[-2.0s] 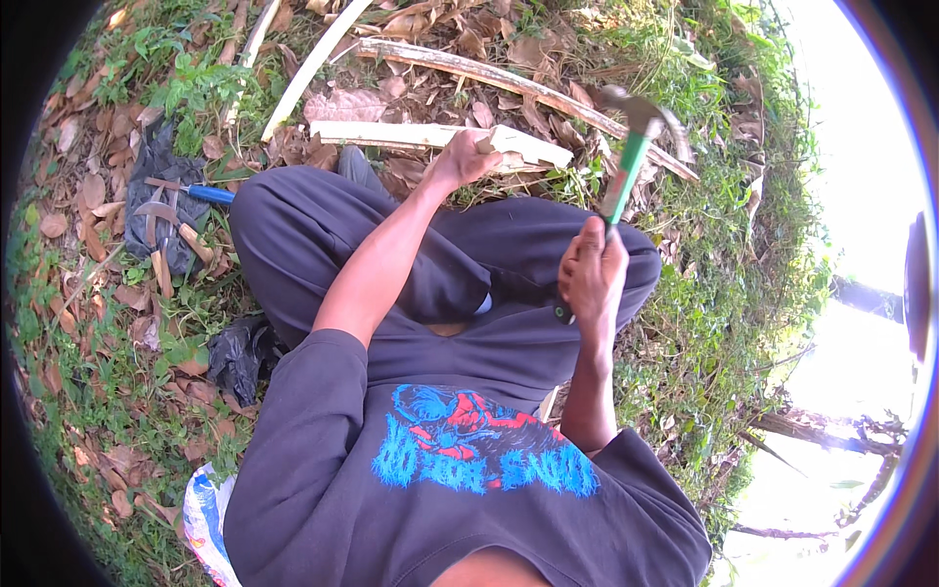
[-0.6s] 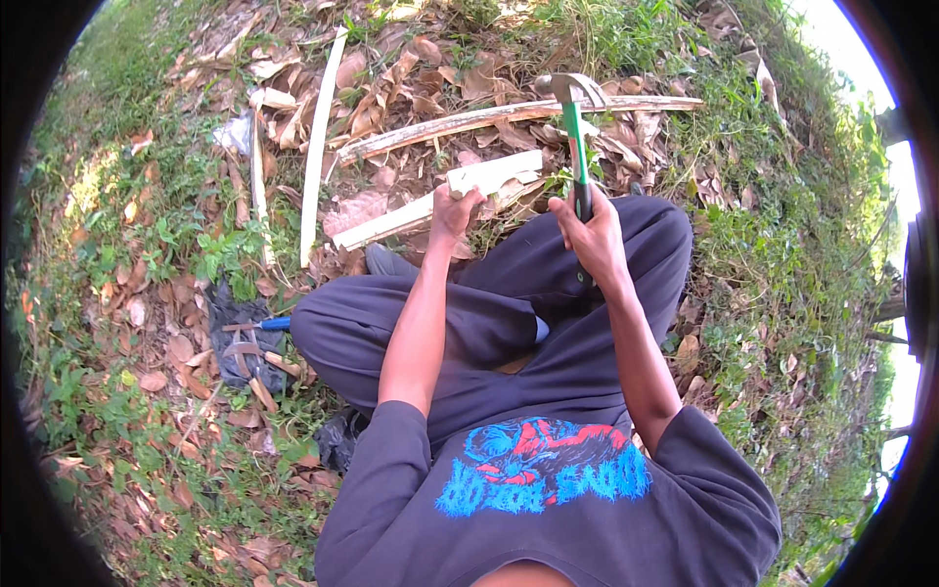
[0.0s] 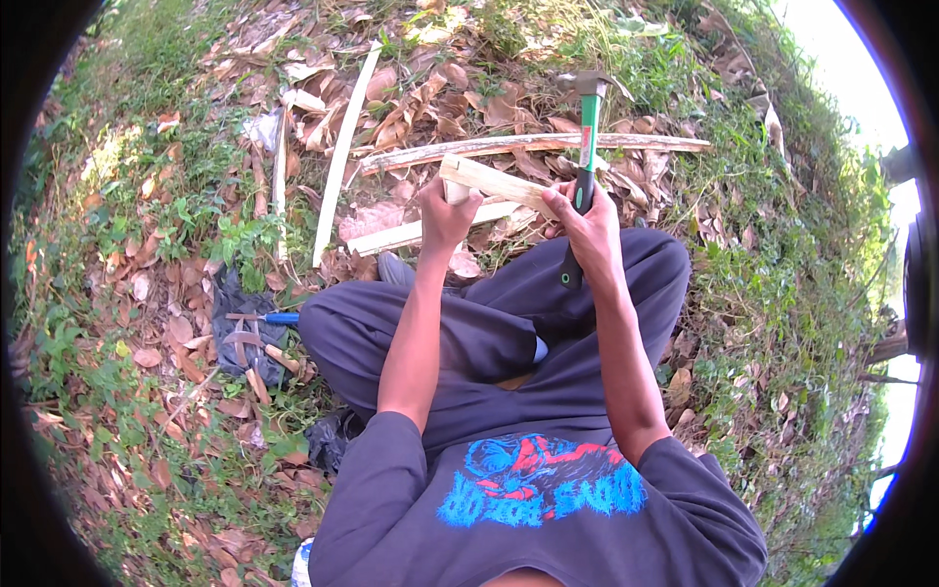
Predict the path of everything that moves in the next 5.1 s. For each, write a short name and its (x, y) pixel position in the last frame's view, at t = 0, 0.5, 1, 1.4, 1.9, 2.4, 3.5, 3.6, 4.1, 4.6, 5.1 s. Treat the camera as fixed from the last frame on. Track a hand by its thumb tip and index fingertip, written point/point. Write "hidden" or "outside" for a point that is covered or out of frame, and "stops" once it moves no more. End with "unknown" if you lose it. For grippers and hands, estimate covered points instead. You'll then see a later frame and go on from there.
green-handled claw hammer: (587, 161) (585, 138) (572, 153) (565, 185) (561, 191) (563, 187) (558, 225) (539, 234) (552, 237) (573, 224) (555, 229)
L-shaped joined wooden piece: (487, 179) (492, 174) (491, 178) (496, 199) (498, 209) (501, 209) (493, 201) (495, 201) (497, 204) (503, 201) (496, 195)
left hand: (477, 191)/(472, 178) (484, 198)/(485, 187) (491, 199)/(464, 167) (481, 196)/(464, 169) (495, 193)/(480, 196) (502, 209)/(486, 190) (481, 210)/(474, 198) (482, 211)/(475, 198) (483, 210)/(480, 196) (484, 213)/(481, 199) (481, 205)/(478, 191)
right hand: (546, 191)/(564, 200) (551, 177)/(572, 182) (541, 179)/(554, 186) (537, 212)/(546, 216) (536, 221)/(548, 226) (541, 215)/(552, 220) (553, 248)/(557, 264) (537, 263)/(544, 277) (556, 269)/(566, 277) (559, 255)/(567, 270) (551, 263)/(565, 265)

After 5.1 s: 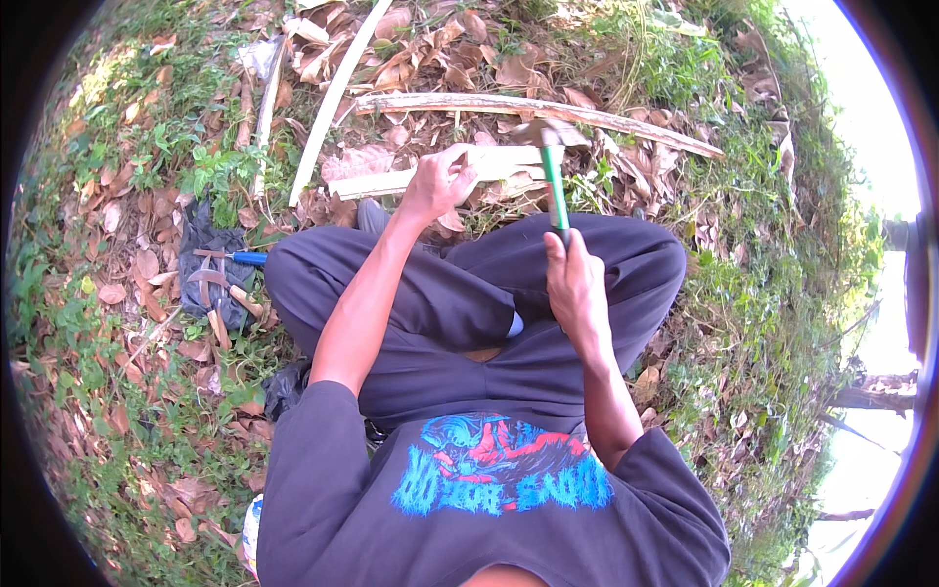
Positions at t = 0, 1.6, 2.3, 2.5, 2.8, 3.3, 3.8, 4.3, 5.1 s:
green-handled claw hammer: (558, 205) (564, 199) (553, 201) (576, 184) (597, 195) (597, 185) (565, 213) (559, 217) (549, 212)
left hand: (480, 164)/(479, 149) (477, 168)/(478, 156) (479, 173)/(476, 158) (474, 172)/(473, 156) (474, 173)/(473, 162) (466, 173)/(466, 169) (461, 161)/(467, 146) (467, 170)/(468, 151) (474, 180)/(468, 168)
right hand: (547, 241)/(561, 244) (561, 226)/(563, 244) (544, 234)/(553, 245) (555, 220)/(561, 235) (575, 227)/(573, 247) (585, 215)/(582, 238) (562, 236)/(562, 260) (550, 248)/(557, 266) (540, 244)/(546, 262)

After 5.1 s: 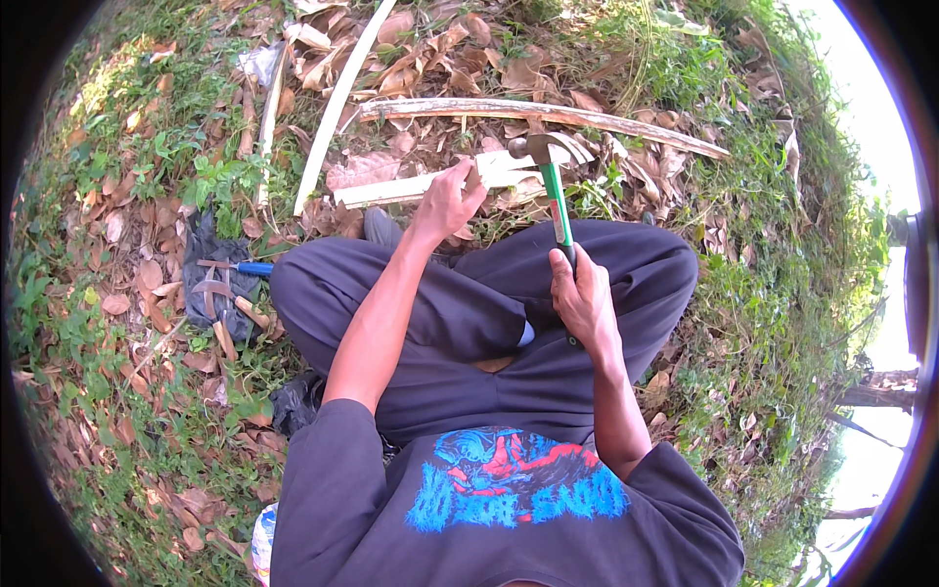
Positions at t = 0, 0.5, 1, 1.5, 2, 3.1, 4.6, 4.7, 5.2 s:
green-handled claw hammer: (560, 220) (553, 211) (588, 228) (581, 226) (551, 226) (599, 211) (545, 201) (545, 191) (455, 193)
L-shaped joined wooden piece: (496, 163) (506, 163) (512, 172) (509, 164) (504, 166) (509, 165) (481, 161) (488, 160) (516, 134)
left hand: (482, 187)/(475, 176) (485, 188)/(478, 169) (497, 187)/(492, 160) (495, 184)/(479, 171) (495, 183)/(478, 173) (495, 184)/(477, 175) (479, 179)/(463, 172) (481, 182)/(465, 171) (466, 181)/(452, 171)
right hand: (551, 253)/(558, 272) (555, 244)/(568, 253) (581, 256)/(583, 282) (574, 255)/(577, 281) (546, 256)/(555, 274) (575, 240)/(571, 268) (540, 233)/(553, 248) (542, 221)/(551, 237) (472, 232)/(481, 231)

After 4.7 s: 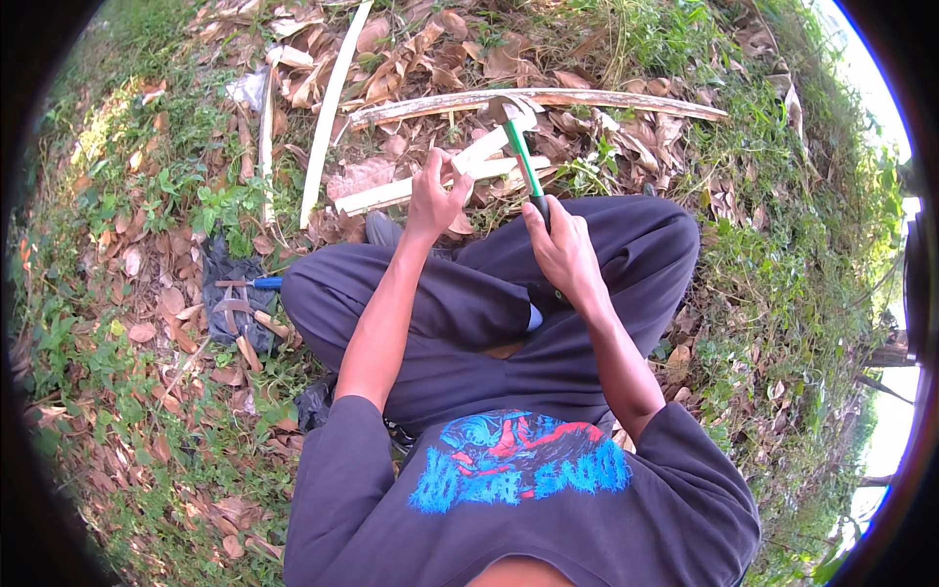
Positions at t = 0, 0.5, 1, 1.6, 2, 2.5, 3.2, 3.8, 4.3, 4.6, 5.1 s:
green-handled claw hammer: (530, 175) (446, 187) (389, 249) (413, 245) (422, 214) (445, 210) (404, 183) (386, 199) (414, 187) (388, 182) (428, 203)
L-shaped joined wooden piece: (475, 151) (499, 121) (503, 123) (481, 158) (470, 169) (468, 173) (462, 168) (462, 166) (457, 168) (459, 162) (455, 170)
left hand: (470, 173)/(454, 165) (456, 174)/(442, 166) (392, 239)/(400, 224) (421, 264)/(424, 263) (436, 234)/(437, 230) (445, 232)/(434, 229) (421, 206)/(415, 208) (412, 213)/(404, 219) (428, 214)/(417, 216) (416, 199)/(402, 211) (432, 215)/(424, 220)
right hand: (529, 205)/(543, 218) (465, 223)/(475, 221) (517, 136)/(514, 109) (494, 170)/(493, 167) (480, 176)/(501, 183) (473, 179)/(489, 180) (472, 179)/(485, 179) (471, 175)/(490, 181) (466, 180)/(486, 181) (467, 173)/(488, 176) (471, 182)/(482, 174)

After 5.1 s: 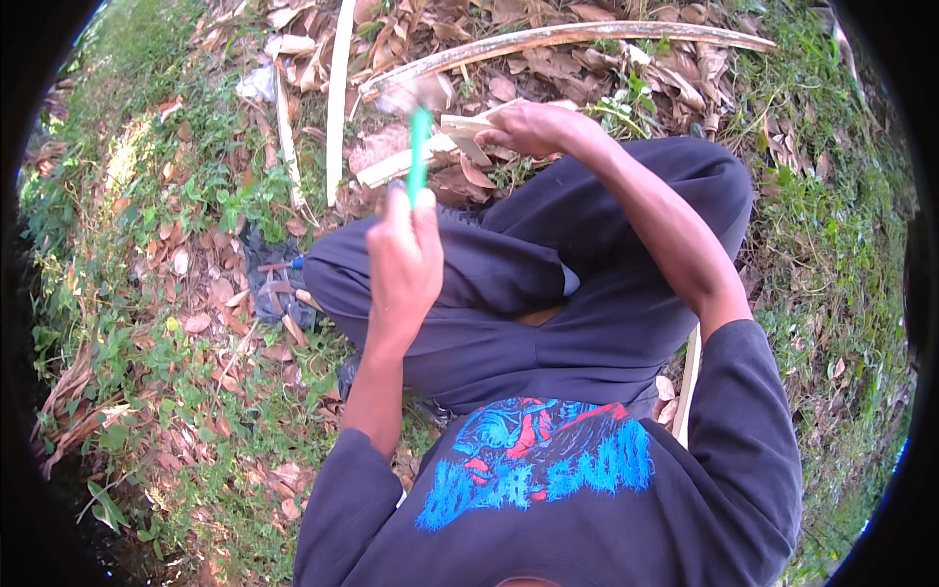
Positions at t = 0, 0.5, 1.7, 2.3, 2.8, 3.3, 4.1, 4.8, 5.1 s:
green-handled claw hammer: (417, 176) (428, 195) (395, 153) (432, 171) (304, 140) (414, 183) (379, 168) (373, 163) (404, 177)
left hand: (421, 189)/(417, 195) (437, 209)/(430, 218) (402, 183)/(404, 185) (430, 183)/(424, 187) (341, 158)/(359, 174) (423, 206)/(412, 210) (388, 192)/(395, 211) (386, 187)/(391, 197) (406, 198)/(405, 205)
right hand: (485, 139)/(499, 127) (466, 145)/(490, 137) (492, 124)/(503, 130) (486, 122)/(499, 133) (488, 132)/(518, 147) (473, 143)/(496, 151) (482, 145)/(503, 142) (481, 137)/(509, 144) (480, 136)/(501, 140)

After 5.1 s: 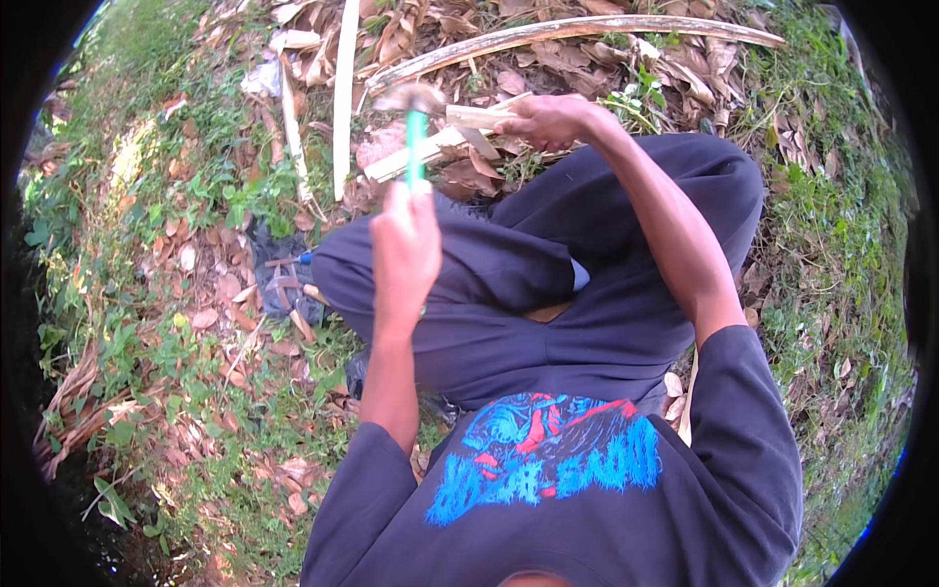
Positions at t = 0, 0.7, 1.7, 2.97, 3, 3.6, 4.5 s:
green-handled claw hammer: (415, 169) (413, 160) (425, 166) (344, 172) (341, 179) (389, 189) (421, 166)
left hand: (417, 190)/(416, 197) (424, 173)/(423, 183) (429, 183)/(425, 193) (378, 179)/(396, 183) (371, 184)/(393, 187) (403, 201)/(415, 206) (442, 177)/(444, 184)

